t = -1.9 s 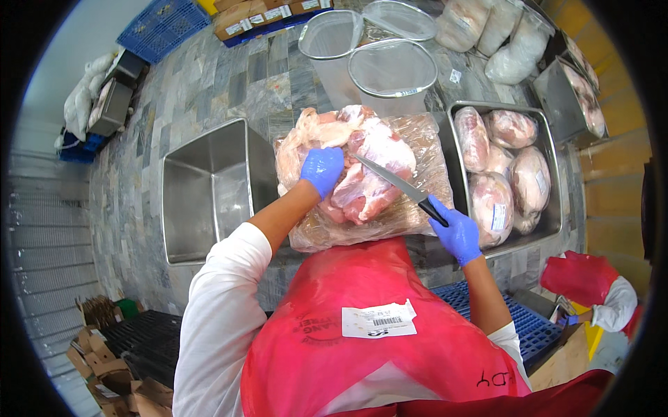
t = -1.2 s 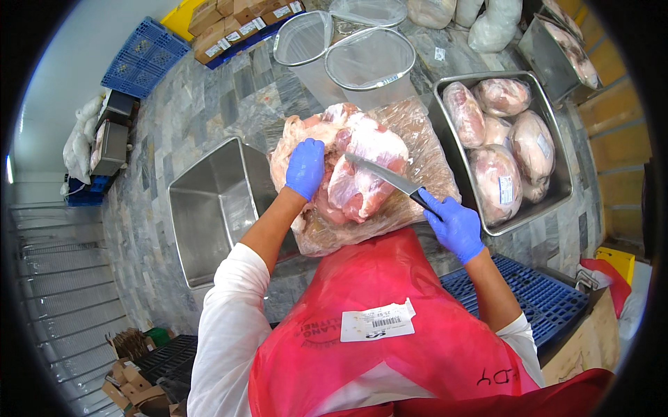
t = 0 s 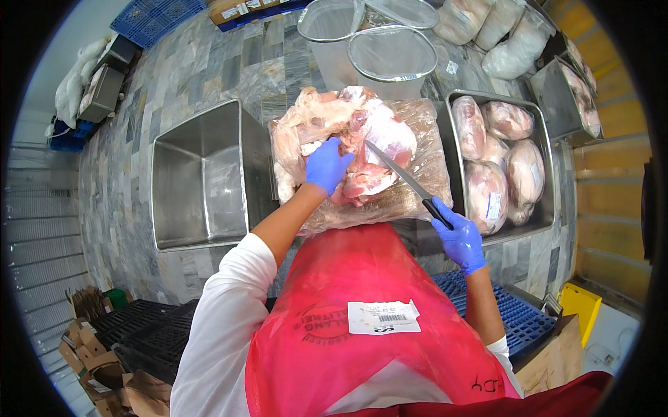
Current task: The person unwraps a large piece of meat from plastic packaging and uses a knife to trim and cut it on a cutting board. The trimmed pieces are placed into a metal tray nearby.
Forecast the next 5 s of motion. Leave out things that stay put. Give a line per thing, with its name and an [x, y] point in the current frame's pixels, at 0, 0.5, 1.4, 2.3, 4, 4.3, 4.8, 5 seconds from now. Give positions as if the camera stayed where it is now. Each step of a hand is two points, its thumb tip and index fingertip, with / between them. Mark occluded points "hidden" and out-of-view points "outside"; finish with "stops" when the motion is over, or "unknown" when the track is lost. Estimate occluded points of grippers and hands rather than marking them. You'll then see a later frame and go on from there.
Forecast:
black-handled knife: [414, 186] [418, 192] [414, 184] [386, 160] [395, 152] [397, 149] [412, 168] [413, 174]
left hand: [345, 151]/[338, 145] [337, 146]/[335, 149] [339, 156]/[330, 154] [311, 120]/[295, 113] [345, 163]/[345, 160] [305, 117]/[284, 110] [311, 111]/[298, 108] [311, 108]/[300, 105]
right hand: [435, 223]/[437, 199] [436, 231]/[439, 209] [447, 218]/[439, 193] [433, 182]/[409, 157] [431, 174]/[417, 157] [439, 169]/[420, 149] [440, 190]/[422, 171] [436, 197]/[421, 179]

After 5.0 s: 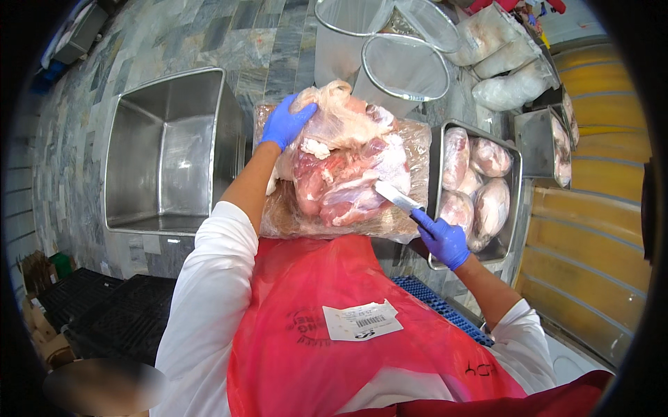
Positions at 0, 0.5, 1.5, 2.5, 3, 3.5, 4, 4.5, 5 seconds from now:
black-handled knife: [405, 203] [397, 205] [416, 231] [417, 214] [404, 218] [397, 204] [409, 208] [397, 220] [400, 226]
large piece of raw meat: [342, 153] [345, 143] [341, 166] [334, 171] [338, 171] [345, 164] stops
left hand: [316, 107]/[300, 97] [319, 99]/[294, 84] [338, 225]/[357, 212] [347, 237]/[358, 220] [343, 225]/[354, 206] [316, 126]/[307, 99] [313, 117]/[304, 97] [310, 160]/[301, 143] [356, 158]/[338, 159]
right hand: [421, 229]/[414, 212] [403, 232]/[403, 217] [436, 264]/[437, 244] [450, 236]/[446, 220] [435, 243]/[434, 235] [420, 227]/[416, 210] [431, 240]/[424, 215] [413, 255]/[415, 231] [415, 263]/[415, 237]

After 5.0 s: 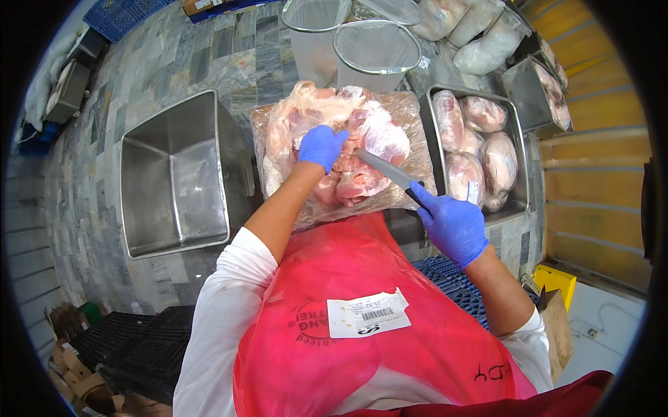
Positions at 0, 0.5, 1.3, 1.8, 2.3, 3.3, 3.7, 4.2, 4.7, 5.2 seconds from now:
black-handled knife: [399, 177] [395, 188] [397, 190] [396, 195] [421, 215] [410, 178] [396, 180] [392, 188] [424, 182] [403, 185]
large piece of raw meat: [336, 143] [338, 143] [337, 143] [337, 143] [337, 143] [337, 143] [339, 144] [342, 139] [335, 150] [344, 155]
left hand: [347, 133]/[331, 140] [336, 134]/[330, 142] [299, 101]/[301, 108] [312, 85]/[306, 87] outside [325, 152]/[325, 129] [305, 118]/[289, 97] [298, 115]/[284, 99] [298, 152]/[267, 129] [333, 122]/[319, 95]
right hand: [424, 211]/[416, 185] [414, 226]/[413, 201] [416, 229]/[417, 202] [413, 238]/[416, 212] [429, 262]/[439, 239] [445, 203]/[434, 180] [422, 210]/[414, 183] [412, 222]/[409, 200] [449, 221]/[443, 191] [422, 221]/[420, 194]

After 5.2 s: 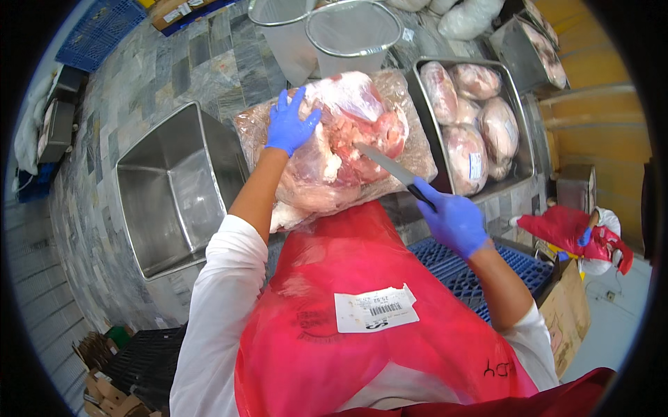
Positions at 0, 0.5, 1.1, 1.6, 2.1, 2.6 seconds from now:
black-handled knife: [399, 172] [374, 171] [400, 180] [415, 181] [382, 183] [386, 175]
large piece of raw meat: [337, 145] [330, 143] [331, 141] [332, 142] [327, 140] [323, 136]
left hand: [319, 114]/[301, 89] [308, 107]/[299, 86] [338, 146]/[328, 119] [326, 138]/[300, 106] [319, 135]/[298, 102] [314, 130]/[291, 100]
right hand: [423, 207]/[418, 179] [384, 199]/[387, 178] [417, 213]/[421, 189] [437, 212]/[434, 187] [388, 218]/[397, 199] [393, 207]/[399, 189]

